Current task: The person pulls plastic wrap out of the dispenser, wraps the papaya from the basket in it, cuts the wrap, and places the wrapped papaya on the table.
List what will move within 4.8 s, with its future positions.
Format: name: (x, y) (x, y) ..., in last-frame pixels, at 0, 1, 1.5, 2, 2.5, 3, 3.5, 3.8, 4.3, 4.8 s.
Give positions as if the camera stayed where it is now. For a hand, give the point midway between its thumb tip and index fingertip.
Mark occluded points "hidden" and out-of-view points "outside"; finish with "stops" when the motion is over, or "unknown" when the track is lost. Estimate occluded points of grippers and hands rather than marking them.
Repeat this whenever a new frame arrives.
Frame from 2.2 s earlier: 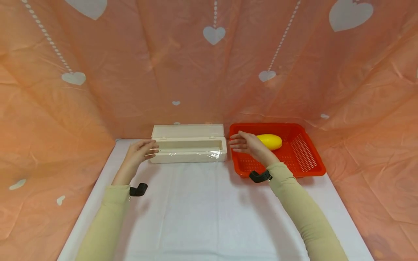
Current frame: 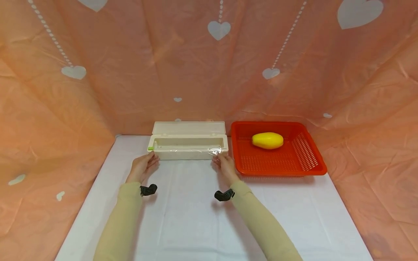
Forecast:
clear plastic wrap: (187, 150) (188, 148) (188, 143) (188, 141) (187, 139) (187, 138) (187, 135) stops
left hand: (153, 154) (154, 146) (152, 138) (151, 136) (149, 135) (148, 135) (144, 130) (146, 130) (148, 127) (148, 124)
right hand: (214, 155) (215, 145) (217, 137) (217, 133) (216, 130) (216, 127) (216, 122) (217, 123) stops

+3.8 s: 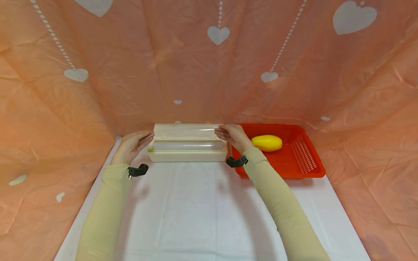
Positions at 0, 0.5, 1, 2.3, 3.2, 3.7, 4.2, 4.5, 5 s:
left hand: (146, 131) (148, 129) (149, 126) (150, 123) (147, 120) (147, 118) (146, 115) (146, 113) (148, 111)
right hand: (217, 125) (218, 125) (219, 125) (220, 123) (221, 121) (221, 119) stops

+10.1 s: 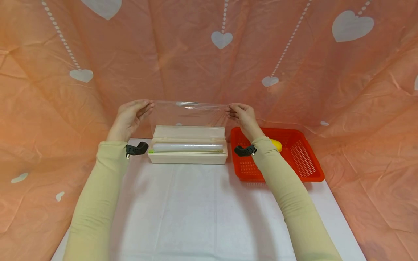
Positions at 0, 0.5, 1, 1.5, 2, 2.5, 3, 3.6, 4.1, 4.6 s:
left hand: (146, 100) (147, 99) (148, 98) (148, 97) (146, 97) (145, 94) (145, 93) (144, 93) (142, 93) (140, 92)
right hand: (226, 105) (227, 105) (228, 105) (229, 103) (229, 101) (229, 98) (230, 97) (230, 96) (228, 94) (227, 92)

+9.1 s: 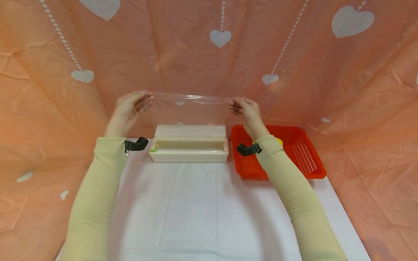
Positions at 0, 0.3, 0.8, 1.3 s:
clear plastic wrap: (190, 121) (190, 128) (190, 146) (190, 179)
left hand: (144, 91) (139, 102) (134, 136) (148, 194)
right hand: (231, 98) (231, 107) (233, 139) (230, 199)

